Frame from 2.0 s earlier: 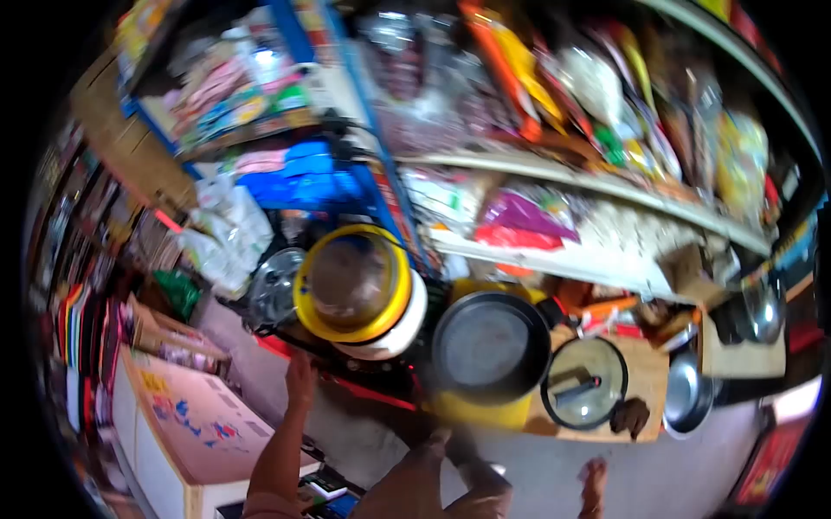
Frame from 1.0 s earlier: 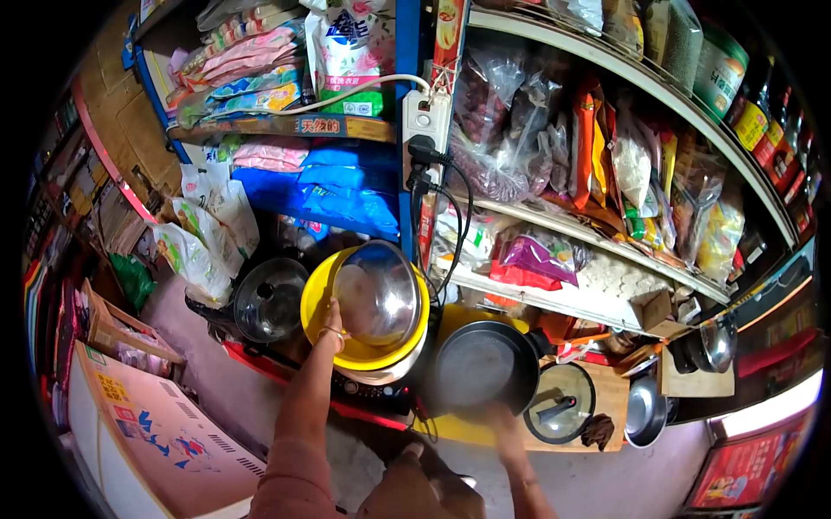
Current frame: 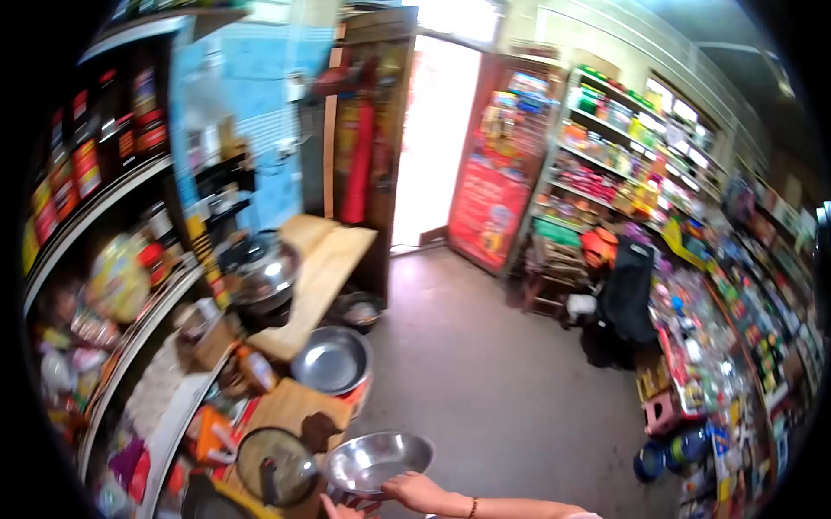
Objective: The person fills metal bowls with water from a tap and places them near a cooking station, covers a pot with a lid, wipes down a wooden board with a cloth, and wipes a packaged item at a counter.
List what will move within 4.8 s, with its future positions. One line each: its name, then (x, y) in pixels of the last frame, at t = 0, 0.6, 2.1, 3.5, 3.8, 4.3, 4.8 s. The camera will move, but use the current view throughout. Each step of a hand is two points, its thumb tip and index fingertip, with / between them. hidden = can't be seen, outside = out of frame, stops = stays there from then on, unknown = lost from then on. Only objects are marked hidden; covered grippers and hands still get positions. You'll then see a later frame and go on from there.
stainless steel bowl: (379, 463) (490, 291) (529, 185) (502, 195) stops
wooden door with red poster and hanging display rack: (501, 169) (501, 169) (515, 147) (480, 146) stops
left hand: (325, 495)/(358, 489) (452, 351)/(453, 352) (519, 208)/(518, 210) (497, 214)/(496, 216) stops
right hand: (391, 495)/(390, 492) (517, 341)/(517, 332) (543, 163)/(538, 166) (508, 179)/(510, 179) (513, 180)/(509, 177) (514, 181)/(514, 177) (508, 203)/(507, 206)

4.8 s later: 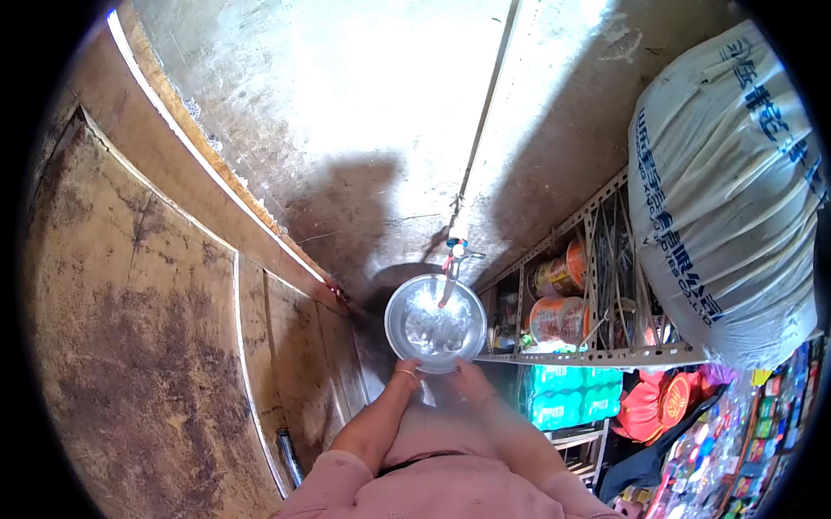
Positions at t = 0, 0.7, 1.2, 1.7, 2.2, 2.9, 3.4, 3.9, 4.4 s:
right hand: (450, 367)/(447, 363) (451, 364)/(448, 362) (453, 364)/(449, 361) (449, 370)/(446, 365) (446, 374)/(443, 366) (446, 370)/(442, 366) (449, 365)/(445, 363) (446, 366)/(444, 363) (481, 316)/(477, 313)

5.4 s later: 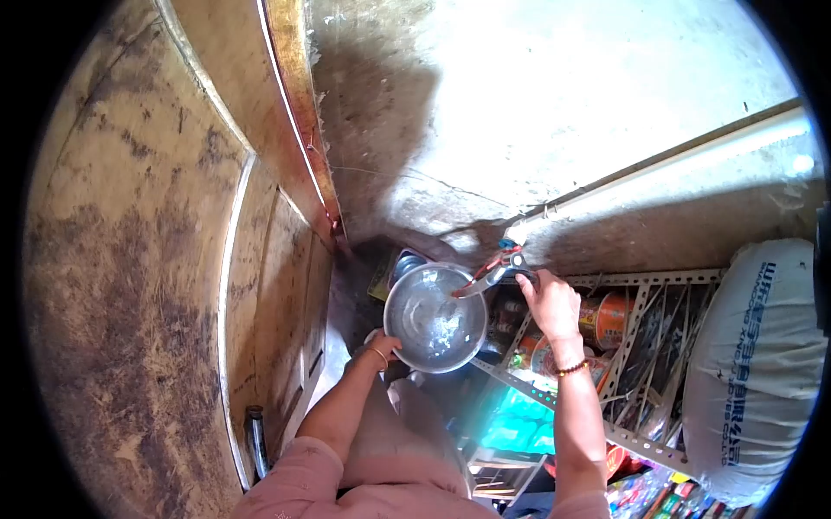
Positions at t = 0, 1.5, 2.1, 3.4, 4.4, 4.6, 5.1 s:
stainless steel bowl: (435, 318) (398, 397) outside outside outside stops
metal tap lever handle: (526, 269) (501, 249) stops
left hand: (399, 344)/(399, 332) (378, 430)/(372, 415) outside outside outside stops
right hand: (523, 280)/(542, 283) (442, 421)/(439, 409) outside outside outside outside outside

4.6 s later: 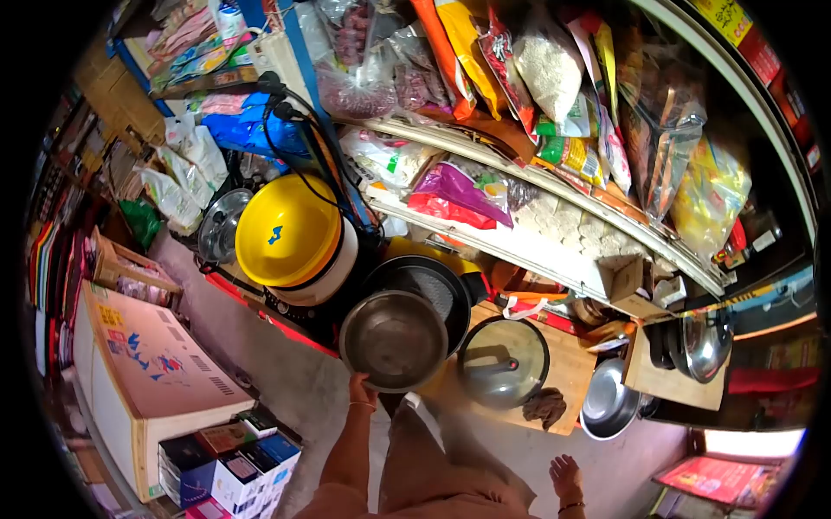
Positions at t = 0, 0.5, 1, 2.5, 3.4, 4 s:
stainless steel bowl: (393, 341) (390, 340) (380, 341) (438, 348) outside outside
left hand: (364, 373)/(367, 366) (356, 367)/(359, 359) (346, 361)/(346, 354) (419, 373)/(424, 363) outside outside
right hand: (571, 457)/(562, 455) (555, 470)/(547, 467) (547, 474)/(539, 471) outside outside unknown

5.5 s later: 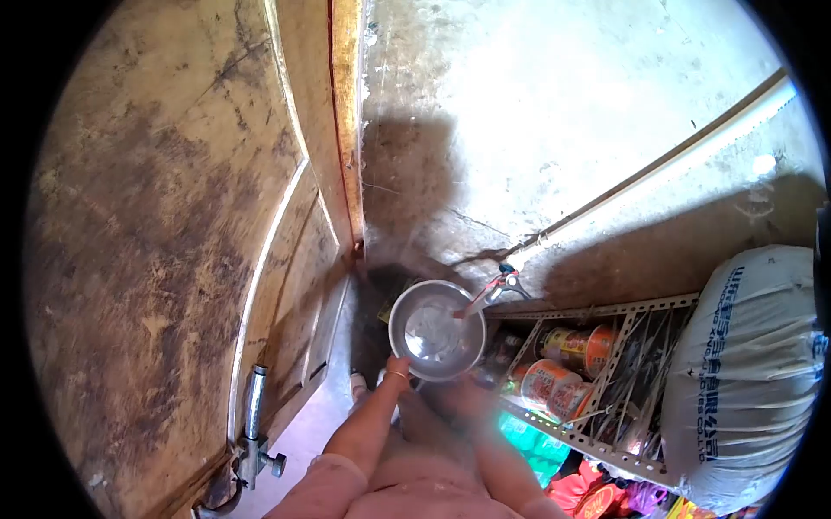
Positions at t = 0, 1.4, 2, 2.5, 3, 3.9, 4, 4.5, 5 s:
right hand: (459, 373)/(452, 371) (439, 374)/(440, 367) (439, 374)/(437, 367) (440, 375)/(441, 366) (438, 375)/(439, 366) (442, 367)/(440, 362) (443, 366)/(440, 362) (442, 366)/(441, 360) (513, 307)/(531, 294)

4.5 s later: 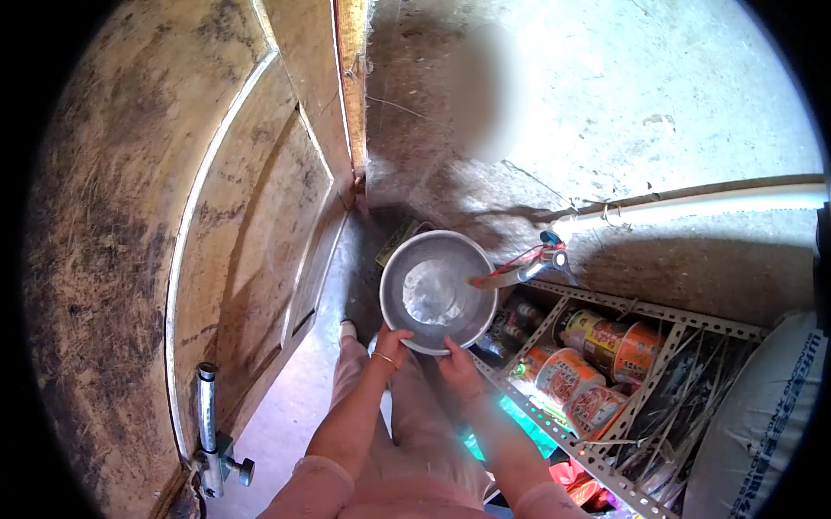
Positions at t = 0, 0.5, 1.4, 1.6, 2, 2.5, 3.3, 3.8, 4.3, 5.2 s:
stainless steel bowl: (439, 292) (438, 290) (432, 290) (433, 290) (435, 292) (432, 295) (360, 377) (274, 485) (225, 512) outside
metal tap lever handle: (566, 269) (567, 269) (566, 272) (566, 272) (564, 273) (545, 269) (548, 253) (548, 253) (548, 253) hidden
left hand: (409, 334)/(404, 313) (406, 333)/(402, 313) (401, 332)/(397, 311) (401, 332)/(397, 311) (402, 333)/(398, 311) (399, 337)/(395, 316) (339, 420)/(336, 399) (296, 513)/(287, 499) outside outside
right hand: (447, 339)/(446, 329) (552, 291)/(575, 277) (556, 283)/(568, 283) (556, 285)/(566, 285) (550, 289)/(563, 290) (534, 282)/(528, 283) (406, 402)/(402, 395) (308, 502)/(308, 491) (238, 454)/(235, 440) outside/(172, 515)

